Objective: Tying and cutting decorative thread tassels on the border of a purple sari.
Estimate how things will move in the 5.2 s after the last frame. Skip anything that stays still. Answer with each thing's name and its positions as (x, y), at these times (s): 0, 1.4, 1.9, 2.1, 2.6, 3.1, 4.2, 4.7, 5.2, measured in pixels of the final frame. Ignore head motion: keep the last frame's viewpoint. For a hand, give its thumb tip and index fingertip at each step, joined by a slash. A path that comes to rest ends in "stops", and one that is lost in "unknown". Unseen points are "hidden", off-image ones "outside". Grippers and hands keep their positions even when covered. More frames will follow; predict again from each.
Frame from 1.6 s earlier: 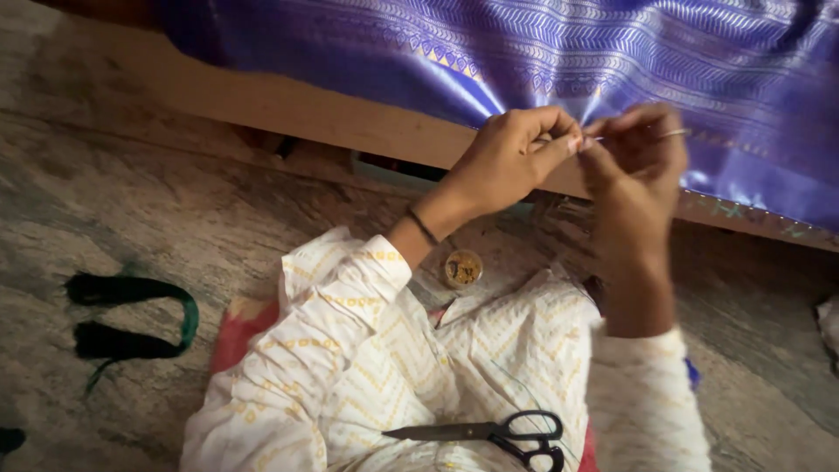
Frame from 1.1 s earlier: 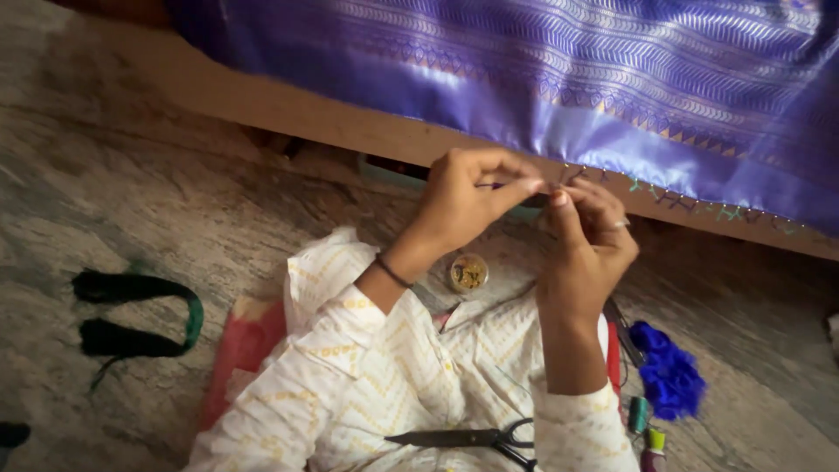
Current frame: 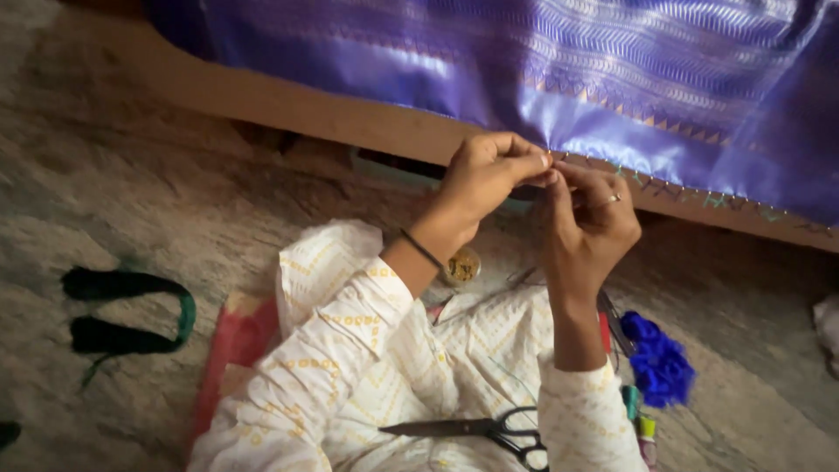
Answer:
black-handled scissors: (477, 427) (477, 427) (477, 427) (477, 427) (477, 427) (477, 427) (588, 368) (634, 249) (629, 245)
dark blue thread with needle: (551, 164) (572, 163) (549, 164) (517, 175) (517, 189) (538, 168) (536, 170) (524, 161) (520, 164)
left hand: (543, 158)/(549, 162) (567, 147)/(568, 145) (537, 161)/(534, 149) (506, 172)/(497, 172) (513, 188)/(509, 197) (527, 163)/(519, 158) (532, 156)/(539, 158) (518, 165)/(522, 166) (513, 167)/(515, 164)
right hand: (554, 176)/(567, 163) (604, 169)/(612, 161) (559, 172)/(560, 169) (555, 182)/(553, 179) (549, 175)/(540, 176) (519, 373)/(519, 370) (599, 404)/(584, 379) (623, 318)/(657, 304) (626, 302)/(655, 294)

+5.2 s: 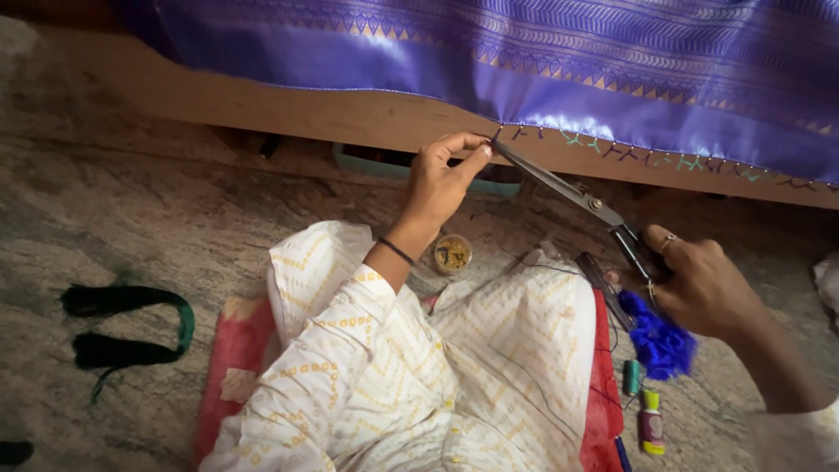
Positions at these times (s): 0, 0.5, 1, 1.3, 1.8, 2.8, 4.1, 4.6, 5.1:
black-handled scissors: (599, 210) (598, 216) (469, 393) (439, 434) (440, 426) stops
dark blue thread with needle: (493, 144) (555, 269) (555, 269) (555, 269) (488, 292) (401, 306) (373, 302) (330, 292) (326, 298)
left hand: (488, 149)/(490, 147) (481, 150)/(485, 154) (504, 130)/(500, 138) (504, 134)/(497, 147) (400, 152)/(395, 151) (537, 249)/(534, 251) (361, 231)/(358, 232) (443, 237)/(441, 223) (436, 226)/(434, 213)
right hand: (613, 274)/(641, 263) (614, 281)/(646, 271) (508, 429)/(506, 401) (499, 435)/(482, 425) (509, 313)/(500, 316) (549, 267)/(546, 264) (488, 323)/(486, 316) (486, 335)/(484, 329) (486, 333)/(484, 326)

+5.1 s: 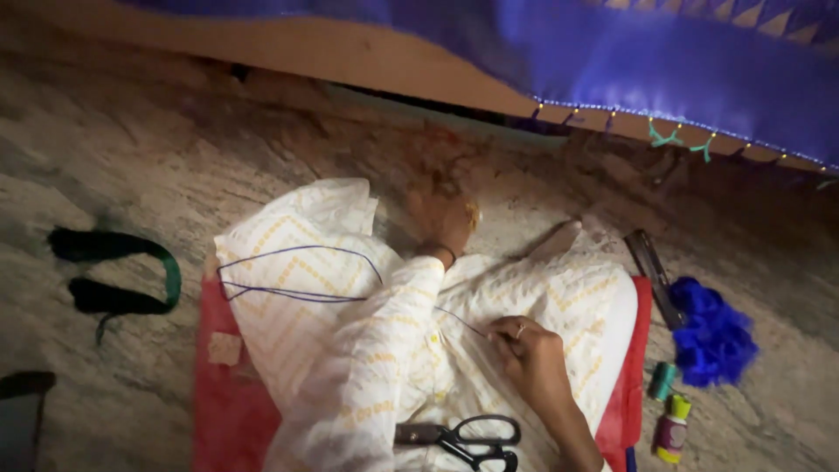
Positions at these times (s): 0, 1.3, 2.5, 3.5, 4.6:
dark blue thread with needle: (315, 294) (267, 318) (349, 284) (348, 275) (356, 311)
teal thread with needle: (531, 396) (531, 396) (531, 396) (531, 396) (546, 326)
left hand: (452, 199)/(450, 182) (471, 205)/(514, 209) (277, 247)/(281, 241) (492, 288)/(484, 278) (442, 239)/(451, 238)
right hand: (494, 338)/(492, 330) (509, 246)/(516, 236) (711, 353)/(709, 346) (540, 344)/(535, 335) (543, 327)/(540, 322)

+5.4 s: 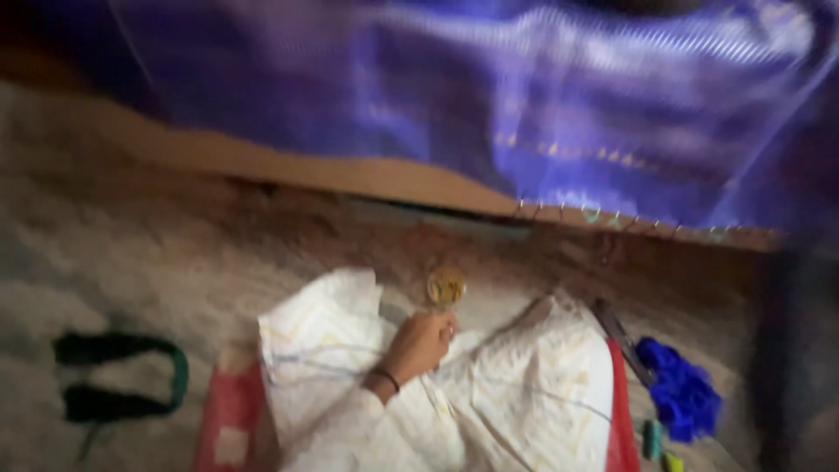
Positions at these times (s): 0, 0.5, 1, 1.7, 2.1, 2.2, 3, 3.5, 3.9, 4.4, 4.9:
teal thread with needle: hidden hidden (513, 336) hidden hidden hidden hidden (524, 317) (493, 277) (475, 274) (481, 269)
left hand: (450, 326)/(452, 329) (473, 314)/(478, 309) (442, 287)/(447, 282) (473, 284)/(471, 268) (479, 265)/(474, 248) (467, 265)/(461, 248) (464, 267)/(456, 244) (454, 282)/(448, 259) (477, 269)/(494, 270) (453, 274)/(478, 275) (447, 264)/(477, 265)

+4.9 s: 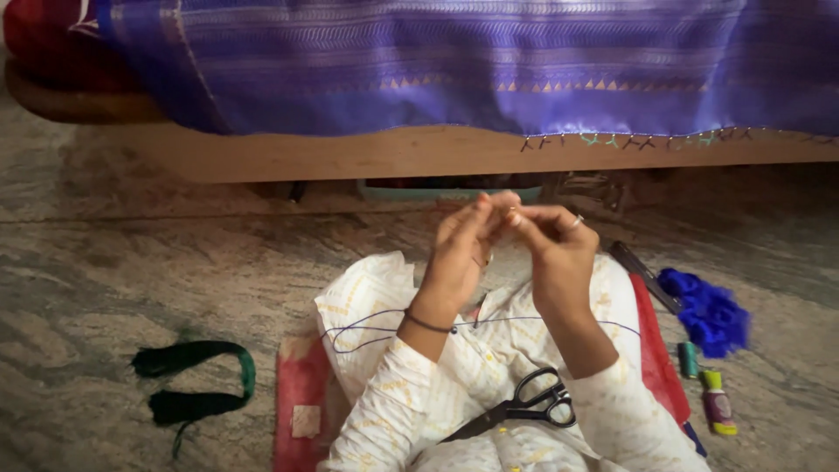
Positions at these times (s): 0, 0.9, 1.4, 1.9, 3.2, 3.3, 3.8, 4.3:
teal thread with needle: (509, 212) (507, 153) (507, 155) (512, 151) (572, 201) (577, 204) (545, 170) (533, 172)
left hand: (477, 199)/(505, 196) (492, 147)/(504, 149) (494, 147)/(504, 150) (498, 142)/(501, 153) (517, 161)/(529, 157) (516, 159)/(528, 155) (522, 182)/(525, 177) (519, 208)/(514, 211)
right hand: (514, 218)/(519, 210) (512, 161)/(518, 155) (514, 160)/(518, 154) (519, 159)/(520, 151) (633, 232)/(630, 233) (641, 239)/(640, 241) (591, 200)/(583, 193) (549, 179)/(546, 180)

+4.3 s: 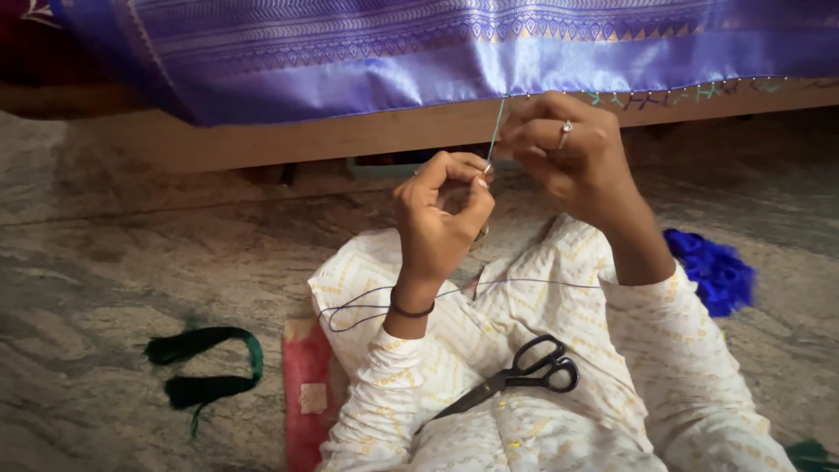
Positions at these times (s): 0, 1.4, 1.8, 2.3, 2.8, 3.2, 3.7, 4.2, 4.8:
teal thread with needle: (494, 142) (499, 122) (491, 119) (502, 117) (522, 114) (512, 113) (492, 133) (485, 137) (498, 120)
left hand: (483, 180)/(477, 184) (477, 138)/(479, 142) (483, 100)/(488, 136) (495, 121)/(498, 115) (508, 116)/(515, 116) (500, 113)/(508, 108) (474, 146)/(476, 149) (467, 145)/(466, 146) (510, 124)/(495, 146)
right hand: (512, 149)/(508, 149) (508, 135)/(511, 129) (507, 162)/(505, 148) (515, 115)/(514, 110) (531, 108)/(549, 79) (515, 126)/(515, 109) (521, 137)/(518, 143) (518, 137)/(510, 143) (492, 170)/(484, 159)

